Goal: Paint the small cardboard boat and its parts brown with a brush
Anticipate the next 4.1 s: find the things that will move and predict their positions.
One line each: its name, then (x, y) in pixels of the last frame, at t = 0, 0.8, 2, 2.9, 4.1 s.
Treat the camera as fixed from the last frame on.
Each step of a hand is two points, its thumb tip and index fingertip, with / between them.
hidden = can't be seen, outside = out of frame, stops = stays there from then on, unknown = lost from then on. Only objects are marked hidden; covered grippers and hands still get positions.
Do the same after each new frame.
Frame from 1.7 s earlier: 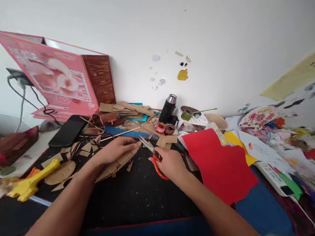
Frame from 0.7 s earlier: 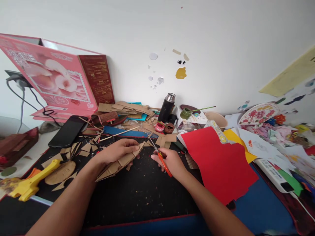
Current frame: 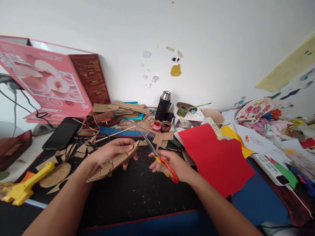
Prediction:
small cardboard boat: (113, 164) (109, 155) (135, 159) (136, 162) (134, 160)
scissors with red and yellow handles: (158, 158) (152, 160) (146, 168) stops
left hand: (136, 148)/(136, 151) (124, 134)/(125, 137) (137, 133)/(137, 133) (142, 136)/(141, 138) (133, 132)/(134, 134)
right hand: (151, 166)/(148, 157) (145, 166)/(151, 160) (133, 148)/(138, 155) (136, 152)/(143, 159) (132, 154)/(135, 159)

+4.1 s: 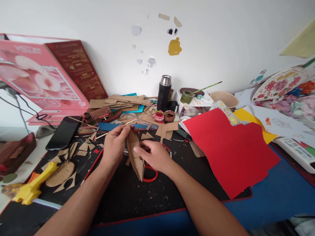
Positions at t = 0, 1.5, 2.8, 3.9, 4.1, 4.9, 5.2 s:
small cardboard boat: (135, 155) (137, 149) (136, 130) (132, 128) stops
left hand: (131, 125)/(133, 127) (127, 122)/(133, 124) (115, 118)/(119, 115) (123, 124)/(120, 118) (121, 121)/(121, 120) (118, 120)/(120, 121) (117, 120)/(118, 121)
right hand: (133, 148)/(137, 153) (138, 145)/(140, 154) (153, 126)/(150, 135) (149, 128)/(152, 143) (148, 130)/(150, 143) stops

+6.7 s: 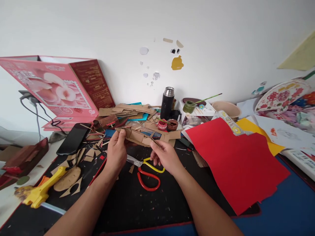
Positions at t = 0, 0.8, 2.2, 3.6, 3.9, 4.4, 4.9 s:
left hand: (125, 129)/(128, 131) (132, 132)/(136, 133) (133, 134)/(131, 138) (134, 134)/(136, 133) (126, 130)/(129, 129) (125, 129)/(128, 130) (128, 129)/(130, 130)
right hand: (148, 141)/(148, 147) (149, 142)/(150, 148) (148, 142)/(149, 137) (149, 143)/(149, 136) (149, 145)/(150, 135) (147, 148)/(149, 137) (148, 147)/(149, 137)

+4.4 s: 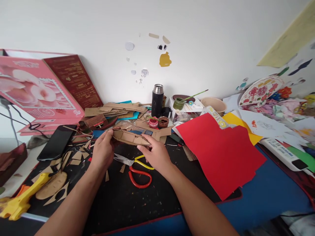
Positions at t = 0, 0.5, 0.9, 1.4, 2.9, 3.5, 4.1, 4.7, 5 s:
left hand: (113, 129)/(117, 129) (116, 129)/(119, 129) (119, 130)/(120, 130) (119, 129)/(122, 129) (119, 129)/(126, 131) (120, 130)/(127, 132) (121, 130)/(129, 131) stops
right hand: (138, 146)/(139, 135) (138, 145)/(140, 135) (139, 145)/(139, 135) (135, 145)/(135, 139) (166, 108)/(166, 117) (169, 110)/(170, 119) (168, 115)/(170, 122) stops

